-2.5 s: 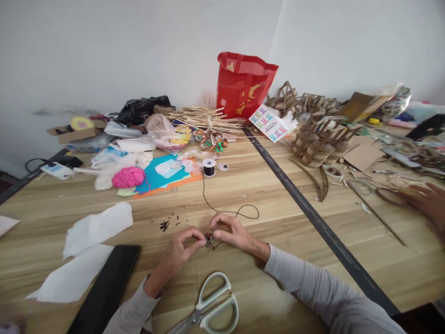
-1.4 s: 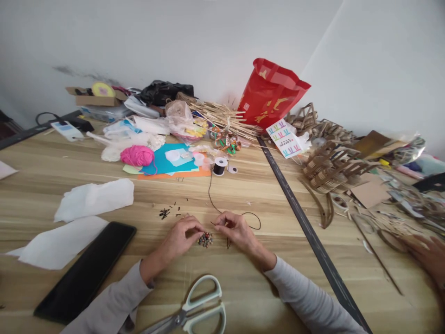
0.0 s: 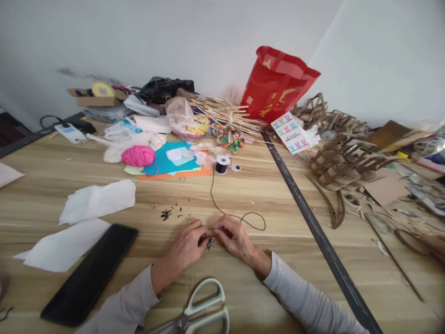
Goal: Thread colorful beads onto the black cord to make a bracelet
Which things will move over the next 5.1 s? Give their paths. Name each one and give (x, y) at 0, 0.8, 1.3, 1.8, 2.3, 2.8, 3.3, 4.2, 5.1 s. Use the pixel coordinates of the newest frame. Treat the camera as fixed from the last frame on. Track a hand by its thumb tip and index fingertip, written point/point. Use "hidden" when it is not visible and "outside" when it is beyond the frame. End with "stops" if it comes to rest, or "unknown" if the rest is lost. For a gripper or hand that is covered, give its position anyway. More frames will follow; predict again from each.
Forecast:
left hand: (206, 237)/(210, 241) (207, 232)/(207, 234) (208, 236)/(208, 234) (208, 237)/(209, 236) (208, 238)/(207, 236) (208, 237)/(207, 236) (208, 239)/(208, 236) (210, 239)/(208, 238) (212, 243)/(206, 242)
right hand: (216, 229)/(215, 233) (216, 232)/(216, 235) (217, 238)/(216, 240) (216, 240)/(215, 242) (216, 240)/(215, 242) (216, 240)/(215, 242) (215, 240)/(216, 243) (215, 240)/(215, 242) (212, 247)/(217, 246)

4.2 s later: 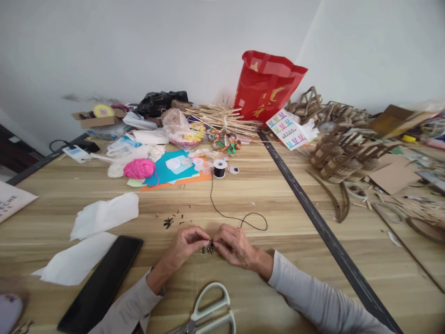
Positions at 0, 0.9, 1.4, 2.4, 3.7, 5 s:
left hand: (211, 244)/(209, 242) (213, 248)/(207, 247) (212, 246)/(209, 249) (207, 237)/(207, 241) (203, 237)/(204, 239) (208, 241)/(208, 240)
right hand: (216, 244)/(216, 246) (213, 251)/(217, 250) (220, 255)/(223, 256) (215, 242)/(214, 243) stops

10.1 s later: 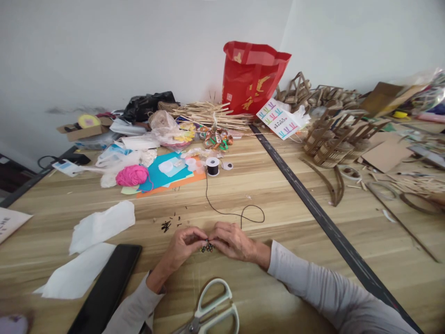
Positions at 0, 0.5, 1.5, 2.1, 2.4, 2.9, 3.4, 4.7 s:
black cord: (241, 215) (241, 216) (232, 215) (237, 219) (238, 220) (239, 220) (240, 218) (242, 214)
left hand: (208, 244)/(207, 241) (208, 243)/(205, 246) (202, 245)/(200, 248) (204, 244)/(203, 247) (203, 243)/(201, 247) (203, 230)/(204, 242) (206, 233)/(206, 240) (215, 246)/(220, 249)
right hand: (212, 242)/(211, 243) (210, 248)/(208, 243) (229, 242)/(225, 230) (204, 248)/(206, 246) (206, 245)/(204, 245) (208, 236)/(209, 238) (209, 235)/(210, 238) (216, 224)/(217, 227)

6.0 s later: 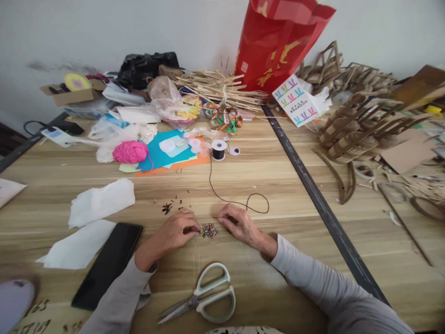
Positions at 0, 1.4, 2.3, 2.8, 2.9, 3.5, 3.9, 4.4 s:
left hand: (199, 230)/(201, 234) (201, 229)/(203, 232) (216, 230)/(218, 233) (217, 228)/(217, 232) (216, 228)/(218, 232) (206, 220)/(207, 221) stops
right hand: (220, 219)/(219, 222) (224, 214)/(225, 212) (223, 213)/(225, 214) (223, 213)/(225, 213) (223, 213)/(225, 214) (220, 214)/(222, 216) (216, 220)/(217, 222) (217, 222)/(217, 225)

